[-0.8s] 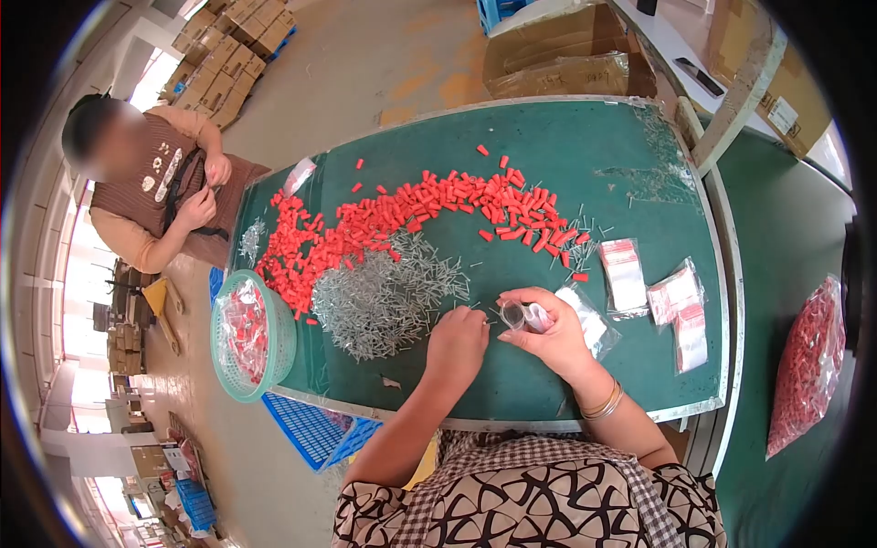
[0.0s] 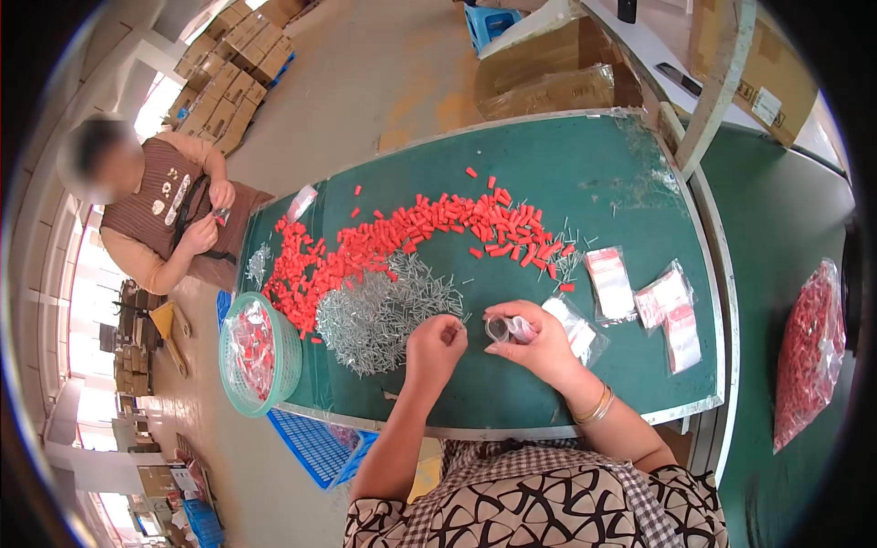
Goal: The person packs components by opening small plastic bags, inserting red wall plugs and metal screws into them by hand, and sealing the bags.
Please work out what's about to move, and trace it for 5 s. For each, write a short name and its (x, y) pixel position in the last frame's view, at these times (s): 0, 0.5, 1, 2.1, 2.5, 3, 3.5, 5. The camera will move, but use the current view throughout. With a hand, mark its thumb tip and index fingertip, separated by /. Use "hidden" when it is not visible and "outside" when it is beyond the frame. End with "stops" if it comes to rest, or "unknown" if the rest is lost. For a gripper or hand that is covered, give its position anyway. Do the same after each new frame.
small clear zip bag: (499, 329) (498, 331) (497, 330) (496, 330) (502, 331) (497, 332) (502, 335) (488, 344)
left hand: (462, 332)/(458, 330) (452, 323)/(448, 315) (463, 319)/(457, 319) (479, 255)/(478, 246) (481, 313)/(482, 298) (503, 256)/(502, 245) (484, 326)/(484, 315) (475, 342)/(473, 337)
right hand: (493, 352)/(491, 315) (488, 355)/(489, 317) (488, 353)/(487, 317) (488, 351)/(488, 316) (487, 351)/(490, 315) (490, 356)/(486, 319) (488, 354)/(488, 318) (492, 339)/(491, 340)

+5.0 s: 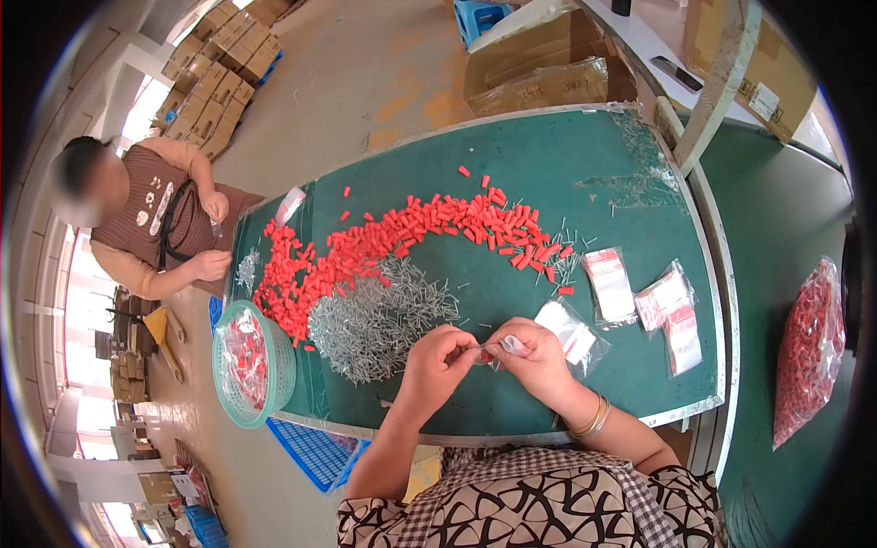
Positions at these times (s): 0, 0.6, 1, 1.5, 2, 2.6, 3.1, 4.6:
left hand: (473, 352)/(471, 347) (466, 354)/(464, 349) (463, 352)/(461, 345) (478, 351)/(472, 344) (472, 353)/(468, 348) (457, 356)/(453, 354) (344, 378)/(341, 367) (432, 338)/(436, 340)

